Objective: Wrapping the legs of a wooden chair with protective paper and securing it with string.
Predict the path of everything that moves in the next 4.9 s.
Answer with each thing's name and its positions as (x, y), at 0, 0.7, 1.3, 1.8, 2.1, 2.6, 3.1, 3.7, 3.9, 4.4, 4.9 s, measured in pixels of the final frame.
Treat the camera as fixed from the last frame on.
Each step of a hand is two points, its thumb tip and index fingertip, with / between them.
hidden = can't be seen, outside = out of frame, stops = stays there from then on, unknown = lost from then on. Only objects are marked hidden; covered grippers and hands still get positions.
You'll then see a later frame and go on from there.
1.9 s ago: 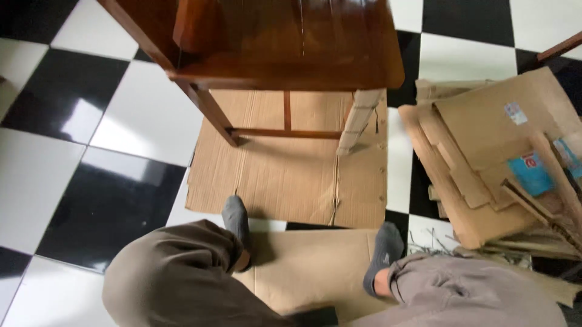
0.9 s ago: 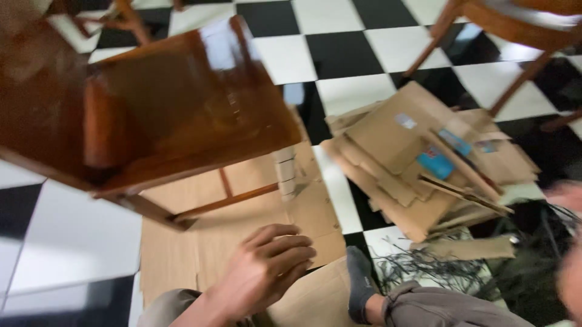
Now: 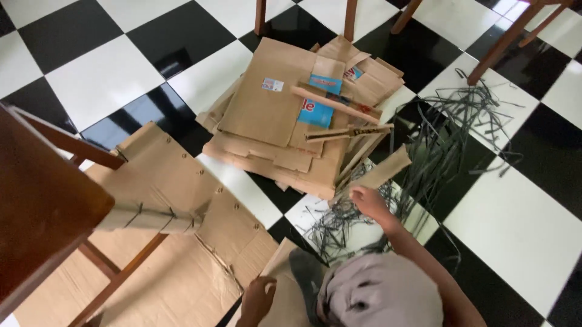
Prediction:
folded cardboard strip: (349, 133) (351, 123) (199, 232) outside outside (89, 315) (76, 307) (83, 300) (87, 293) (93, 286) (107, 282)
left hand: (273, 287)/(274, 283) (278, 298)/(277, 288) (251, 273)/(237, 259) (175, 293)/(157, 290) (159, 301)/(147, 296) (145, 282)/(140, 276) (132, 288)/(110, 288) (137, 279)/(122, 272) (137, 277)/(124, 272) (143, 269)/(131, 273) (162, 264)/(151, 273)
right hand: (352, 194)/(352, 193) (334, 143)/(332, 135) (260, 210)/(264, 195) (189, 250)/(180, 240) (180, 252)/(183, 242) (178, 245)/(170, 235) (172, 234)/(170, 224) (168, 246)/(152, 235) (170, 239)/(154, 232) (172, 232)/(164, 229) (184, 232)/(174, 229)

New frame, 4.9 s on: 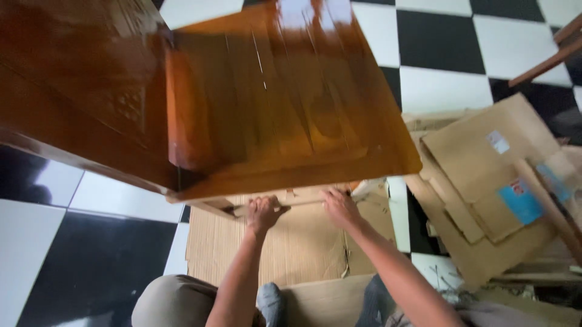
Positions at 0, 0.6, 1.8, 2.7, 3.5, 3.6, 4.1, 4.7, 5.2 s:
folded cardboard strip: (291, 200) (290, 194) (303, 195) (303, 195) (303, 195) (303, 195) (293, 189) stops
piece of black string: hidden hidden (433, 263) (378, 225) (338, 219) (339, 221) (337, 210) (331, 203) (329, 203)
left hand: (289, 210)/(276, 209) (298, 208)/(280, 182) (332, 254)/(336, 251) (362, 235)/(362, 232) (333, 203)/(335, 199) (336, 200)/(339, 193) (329, 193)/(326, 181) (325, 187)/(323, 189) (328, 181)/(325, 183)
right hand: (326, 205)/(321, 196) (331, 219)/(327, 196) (420, 267)/(417, 266) (379, 234)/(383, 229) (342, 224)/(342, 230) (345, 228)/(344, 233) (339, 215)/(337, 222) (338, 194)/(336, 194) (333, 195)/(332, 189)

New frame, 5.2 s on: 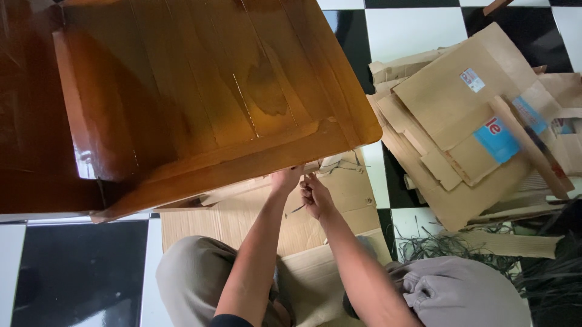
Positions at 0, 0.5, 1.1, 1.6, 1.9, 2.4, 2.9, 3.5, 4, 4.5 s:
folded cardboard strip: (257, 183) (255, 181) (254, 180) (253, 182) (256, 181) (261, 181) (266, 178) (263, 175) (258, 171) (252, 178)
piece of black string: (304, 186) (305, 177) (304, 172) (301, 165) (310, 180) (347, 164) (347, 153) (344, 152) (341, 126) (337, 132)
left hand: (300, 164)/(298, 165) (301, 159)/(296, 160) (301, 163)/(297, 158) (302, 163)/(300, 161) (301, 160)/(297, 152) (333, 156)/(317, 127) (351, 141)/(335, 120) (332, 125)/(333, 110) (309, 136)/(309, 132) (305, 141)/(303, 139)
right hand: (307, 178)/(306, 171) (303, 180)/(302, 181) (306, 176)/(302, 176) (304, 162)/(302, 164) (313, 186)/(309, 187) (357, 172)/(359, 163) (355, 162)/(355, 153) (352, 160)/(353, 155) (358, 124)/(353, 116) (342, 133)/(339, 133)

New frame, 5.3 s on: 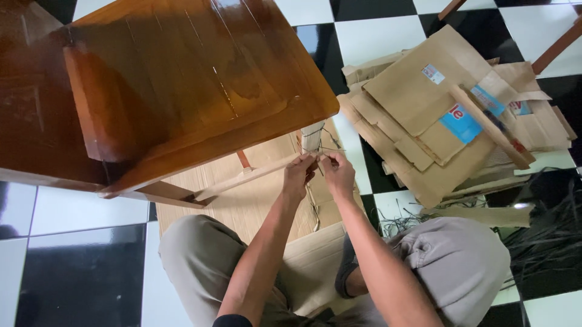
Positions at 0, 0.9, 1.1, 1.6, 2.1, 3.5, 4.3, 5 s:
right hand: (322, 157)/(325, 158) (310, 154)/(315, 152) (313, 153)/(319, 152) (319, 152)/(320, 153) (321, 154)/(321, 155) (322, 158)/(319, 158) (326, 150)/(330, 150) (322, 149)/(324, 152)

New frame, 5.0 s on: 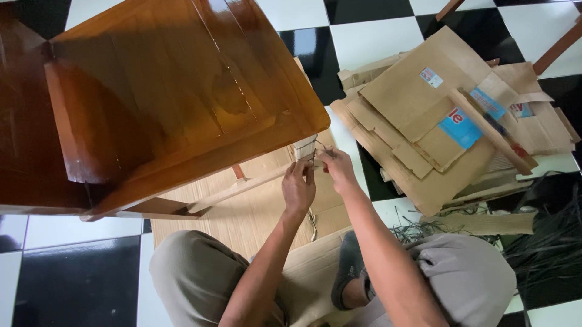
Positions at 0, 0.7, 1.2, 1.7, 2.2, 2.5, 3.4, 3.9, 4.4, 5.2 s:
right hand: (318, 153)/(321, 156) (313, 161)/(314, 157) stops

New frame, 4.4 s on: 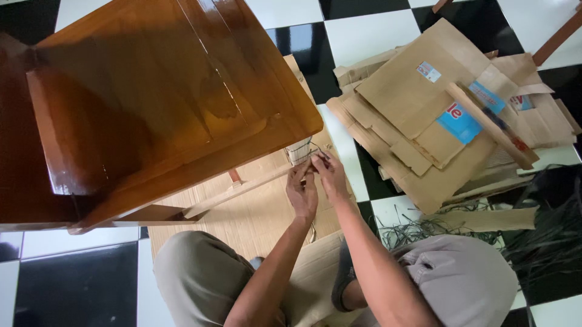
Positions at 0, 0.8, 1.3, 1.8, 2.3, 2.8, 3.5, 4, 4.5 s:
piece of black string: (311, 158) (308, 160) (308, 159) (310, 159) (311, 161) (314, 165) (312, 166) (306, 172) (305, 179)
left hand: (310, 172)/(311, 159) (306, 160)/(308, 161) (303, 161)/(307, 164) (304, 164)/(306, 169) (304, 163)/(305, 169) (312, 160)/(309, 164) (309, 158)/(307, 160) (307, 163)/(305, 167) (304, 181)/(303, 185)
right hand: (311, 155)/(309, 159) (310, 156)/(308, 160) (311, 155)/(311, 155) (317, 149)/(322, 150) (322, 148)/(326, 148) (318, 161)/(318, 164) (314, 165)/(314, 169) (309, 172)/(309, 177) (313, 195)/(314, 198)

